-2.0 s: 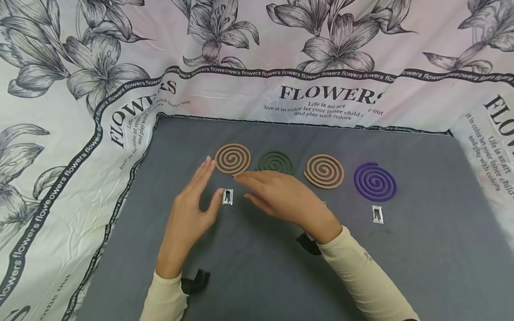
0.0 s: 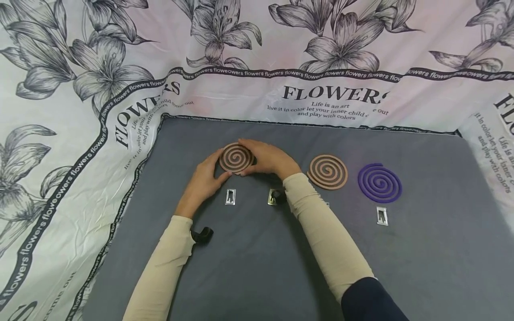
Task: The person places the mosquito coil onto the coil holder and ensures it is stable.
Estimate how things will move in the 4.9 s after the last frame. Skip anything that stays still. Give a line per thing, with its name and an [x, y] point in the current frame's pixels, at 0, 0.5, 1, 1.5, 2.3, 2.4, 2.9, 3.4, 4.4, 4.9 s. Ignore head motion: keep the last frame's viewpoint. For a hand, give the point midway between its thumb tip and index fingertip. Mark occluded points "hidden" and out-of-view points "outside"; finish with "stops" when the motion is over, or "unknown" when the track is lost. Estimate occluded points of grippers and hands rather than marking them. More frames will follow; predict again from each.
tan mosquito coil: [236, 158] [230, 157] [227, 168] [229, 183] [228, 190] stops
left hand: [231, 160] [225, 160] [222, 170] [222, 185] stops
right hand: [243, 157] [237, 156] [236, 169] [242, 184] [238, 192] stops

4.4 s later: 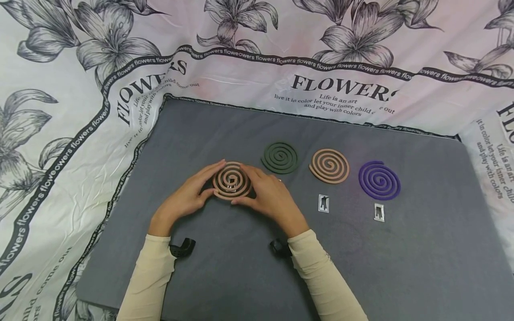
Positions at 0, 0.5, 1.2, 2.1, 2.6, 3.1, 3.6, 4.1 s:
left hand: [225, 176] [224, 174] [229, 174] [258, 151] [269, 152] [274, 156] [278, 155] [278, 153]
right hand: [240, 183] [240, 179] [238, 174] [281, 151] [291, 155] stops

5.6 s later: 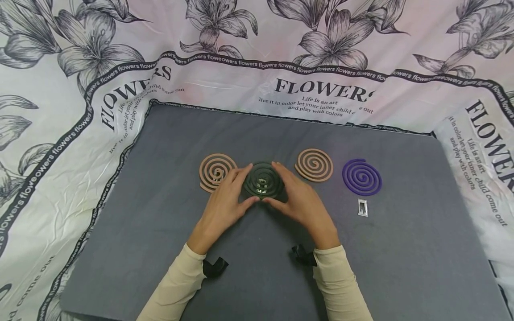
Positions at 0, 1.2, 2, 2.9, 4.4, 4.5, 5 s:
left hand: [260, 182] [258, 186] [257, 186] [265, 213] stops

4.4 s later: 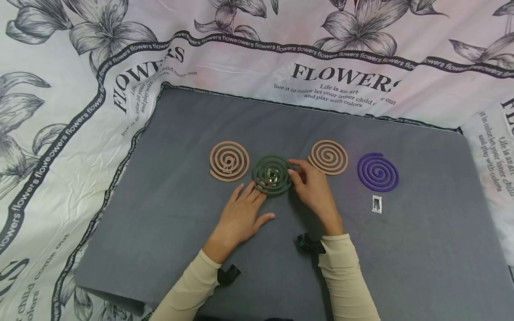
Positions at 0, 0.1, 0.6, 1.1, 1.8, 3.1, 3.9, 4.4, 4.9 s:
tan mosquito coil: [328, 157] [328, 157] [328, 157] [328, 157] [328, 157] [328, 157] [331, 158] [336, 156] [343, 157]
left hand: [276, 201] [276, 201] [275, 204] [274, 210] [280, 218] [330, 160] [335, 160] [335, 159] [342, 157]
right hand: [292, 166] [292, 166] [293, 166] [295, 162] [302, 156] [360, 155] [356, 157] [363, 154] [373, 155]

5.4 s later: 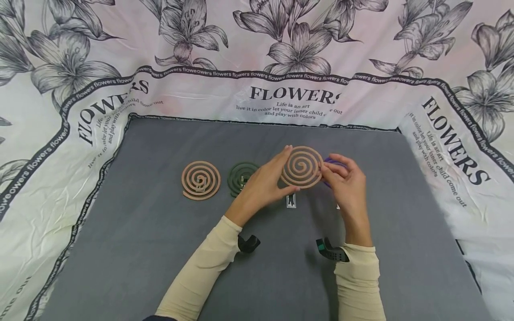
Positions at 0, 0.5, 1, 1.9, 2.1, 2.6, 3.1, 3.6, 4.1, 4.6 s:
tan mosquito coil: [302, 167] [298, 181] [297, 191] [294, 194] [294, 195] [293, 195] [294, 188] [293, 183] stops
left hand: [300, 167] [297, 183] [297, 191] [294, 194] [295, 194] [295, 194] [294, 189] [293, 184] [294, 183] [298, 180]
right hand: [328, 162] [324, 174] [321, 183] [317, 187] [316, 188] [316, 189] [316, 187] [322, 185] [337, 180] [363, 178]

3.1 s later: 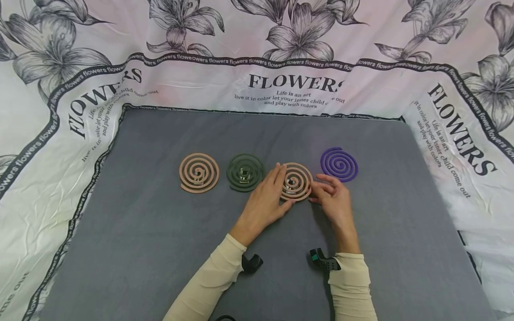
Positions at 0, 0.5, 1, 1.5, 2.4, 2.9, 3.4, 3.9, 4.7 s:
left hand: [294, 182] [294, 177] [294, 176] [298, 173] [350, 213] stops
right hand: [317, 179] [323, 178] [339, 173] [366, 171] [377, 175] [369, 167] [358, 162] [356, 164] [358, 157]

